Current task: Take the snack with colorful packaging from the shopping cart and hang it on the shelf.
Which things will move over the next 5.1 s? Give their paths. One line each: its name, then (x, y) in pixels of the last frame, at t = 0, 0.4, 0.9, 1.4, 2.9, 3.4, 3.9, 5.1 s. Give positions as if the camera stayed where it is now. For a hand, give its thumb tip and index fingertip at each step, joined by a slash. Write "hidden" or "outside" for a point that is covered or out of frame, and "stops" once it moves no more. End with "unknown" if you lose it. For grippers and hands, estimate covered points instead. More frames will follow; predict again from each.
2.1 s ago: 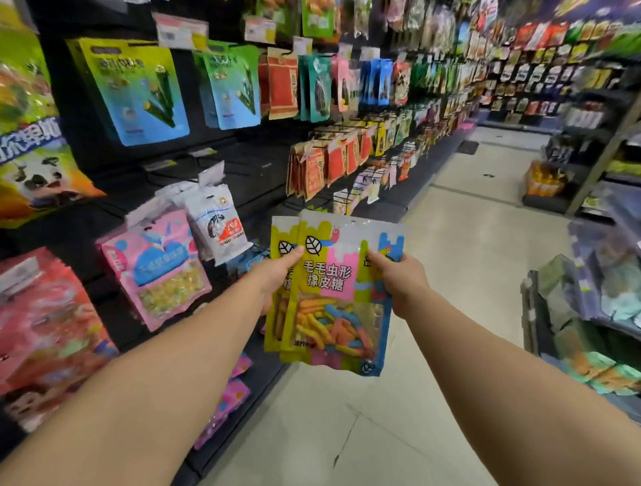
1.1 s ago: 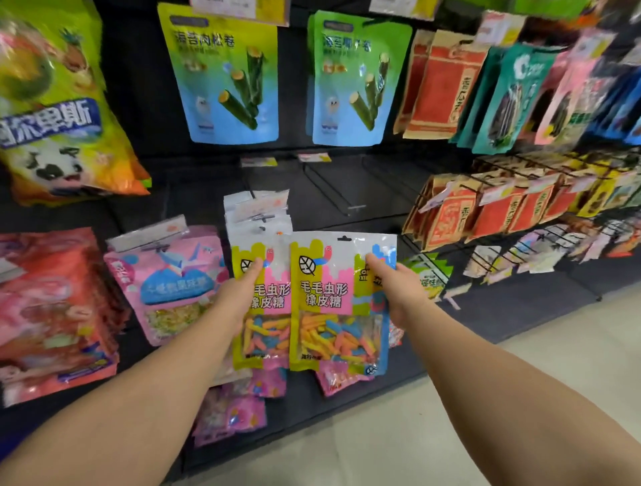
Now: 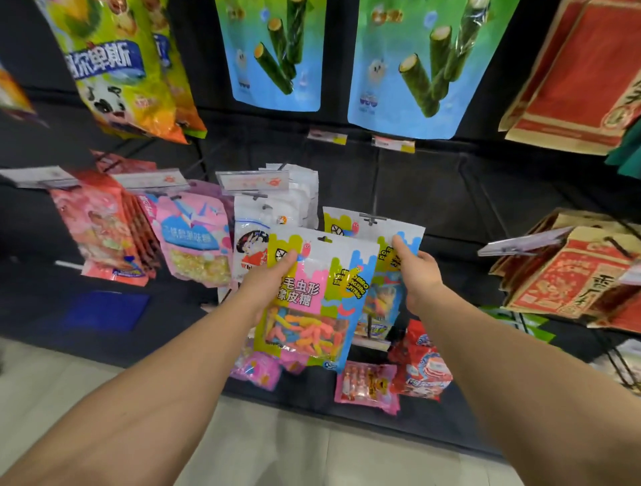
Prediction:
colorful gummy worm bag: (385, 271) (395, 208) (395, 208) (395, 208) hidden hidden hidden hidden
colorful gummy worm bag: (314, 298) (362, 283) (362, 288) (363, 251) stops
left hand: (297, 242)/(290, 266) (341, 232)/(321, 237) (349, 229)/(331, 253) (332, 261)/(309, 269) outside outside outside outside
right hand: (391, 233)/(393, 252) (421, 222)/(392, 238) (389, 238)/(389, 251) (384, 270)/(395, 280) outside outside outside outside

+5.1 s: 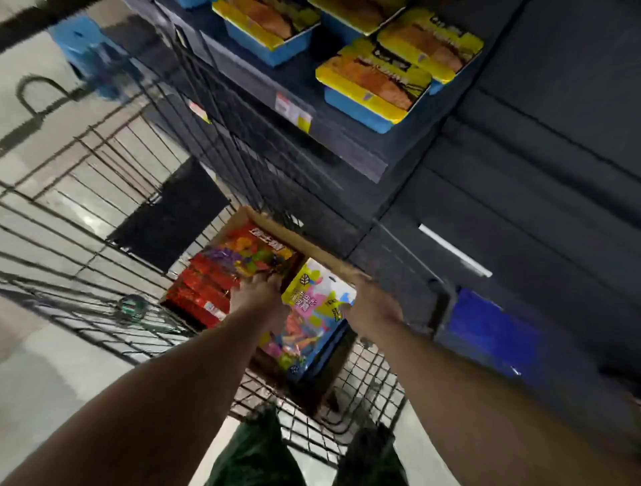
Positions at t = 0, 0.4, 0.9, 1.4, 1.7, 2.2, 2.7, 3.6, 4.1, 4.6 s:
colorful gummy worm bag: (306, 316) (307, 313) (311, 322) (341, 287) (466, 303) outside hidden hidden hidden hidden
colorful gummy worm bag: hidden hidden (354, 288) (319, 231) (443, 206) outside outside hidden hidden outside
left hand: (292, 306)/(276, 276) (296, 309)/(282, 286) (303, 303)/(287, 294) (318, 246)/(313, 253) (479, 242)/(432, 226) unknown
right hand: (340, 302)/(352, 273) (324, 320)/(350, 308) (327, 310)/(339, 320) (371, 279)/(378, 288) (518, 296)/(523, 306) outside unknown

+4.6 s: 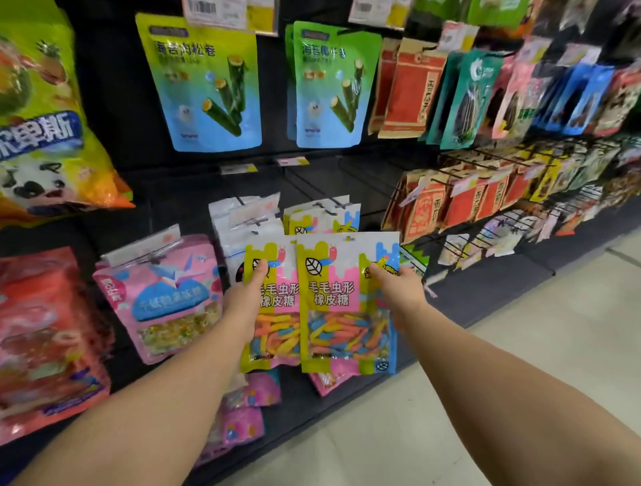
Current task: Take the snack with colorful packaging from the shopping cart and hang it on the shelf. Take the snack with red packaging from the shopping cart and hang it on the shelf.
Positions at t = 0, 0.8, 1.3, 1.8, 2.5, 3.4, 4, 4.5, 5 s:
colorful gummy worm bag: (348, 303) (360, 253) (358, 231) (364, 198) (364, 198) hidden hidden hidden hidden
colorful gummy worm bag: (273, 304) (278, 306) (317, 286) (344, 264) (330, 238) stops
left hand: (262, 256)/(248, 279) (244, 275)/(242, 287) (293, 250)/(278, 277) (318, 237)/(298, 257) (318, 273)/(321, 290) unknown
right hand: (368, 264)/(374, 266) (353, 229)/(356, 236) (354, 226)/(362, 233) (350, 224)/(354, 236) (346, 262)/(350, 266) outside unknown

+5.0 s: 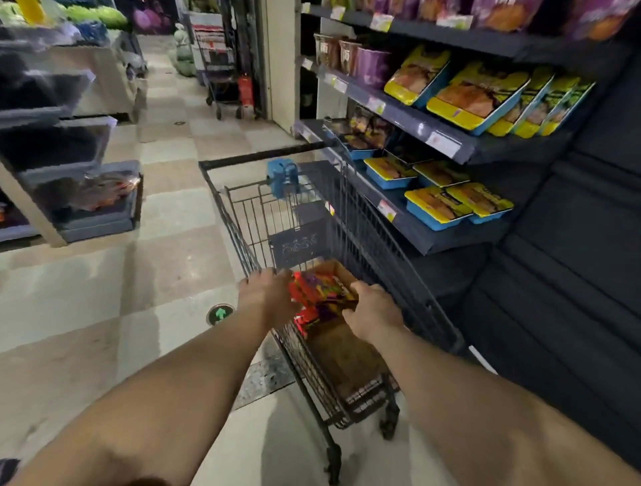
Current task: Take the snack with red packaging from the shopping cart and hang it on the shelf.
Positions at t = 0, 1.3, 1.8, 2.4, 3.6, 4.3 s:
red fruit candy bag: (322, 289) (322, 289) (328, 295) (328, 304) hidden hidden
red fruit candy bag: hidden hidden hidden (321, 283) outside hidden
left hand: (302, 299)/(290, 274) (318, 279)/(317, 277) (325, 283)/(318, 285) (325, 291)/(313, 293) unknown
right hand: (344, 307)/(353, 281) (332, 293)/(340, 302) (326, 297)/(331, 309) (319, 316)/(322, 322) unknown

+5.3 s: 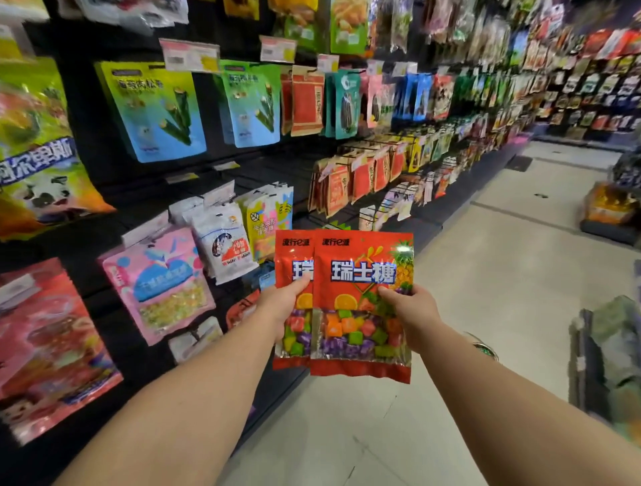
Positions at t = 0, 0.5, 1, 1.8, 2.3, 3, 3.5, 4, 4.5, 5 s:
red fruit candy bag: (362, 305) (367, 238) (333, 227) (341, 208) (339, 204) (331, 197) (314, 178) (314, 178) (314, 178) hidden
red fruit candy bag: (294, 301) (319, 246) (291, 243) (309, 245) (307, 246) (316, 239) (332, 211) (330, 211) (317, 197) hidden
left hand: (314, 273)/(310, 283) (326, 221)/(320, 240) (288, 221)/(284, 237) (299, 227)/(290, 248) (293, 236)/(291, 249) (302, 228)/(299, 240) (318, 199)/(314, 213) (315, 200)/(312, 219) (305, 241)/(288, 249) (174, 414)/(109, 448)
right hand: (373, 288)/(381, 286) (376, 233)/(380, 235) (335, 214)/(340, 227) (341, 195)/(333, 210) (334, 192)/(335, 201) (331, 194)/(334, 199) (332, 188)/(332, 199) (331, 191)/(332, 199) (314, 233)/(311, 233) (180, 401)/(142, 389)

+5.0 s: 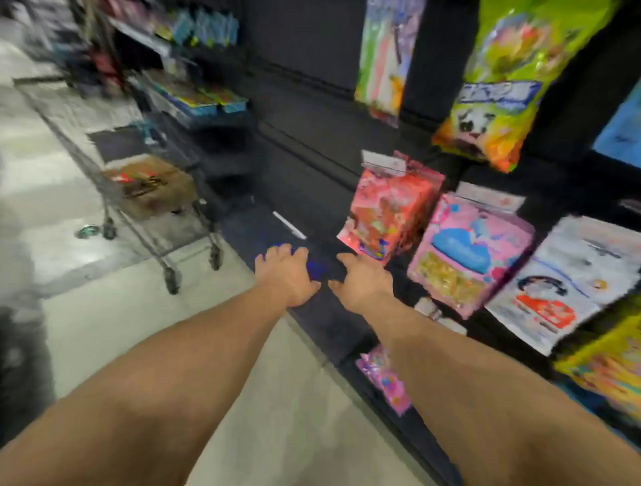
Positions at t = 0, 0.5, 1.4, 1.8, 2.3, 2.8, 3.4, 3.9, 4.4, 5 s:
pair of red fruit candy bags: (135, 181) (135, 181) (135, 181) (135, 181) (135, 181) (135, 181) (137, 181) (139, 185) (142, 161) (159, 132)
left hand: (321, 282)/(304, 253) (139, 207)/(118, 187) (66, 140)/(51, 131) (92, 134)/(85, 126) (112, 139)/(112, 132) (125, 160)/(127, 164) (132, 174)/(129, 177) (137, 175)/(133, 182) (138, 154)/(140, 158) (161, 108)/(169, 127)
right hand: (328, 282)/(338, 257) (140, 203)/(151, 186) (91, 133)/(100, 128) (115, 127)/(125, 124) (141, 125)/(153, 124) (137, 160)/(150, 165) (133, 176)/(142, 188) (134, 180)/(140, 189) (143, 154)/(143, 164) (155, 132)/(153, 132)

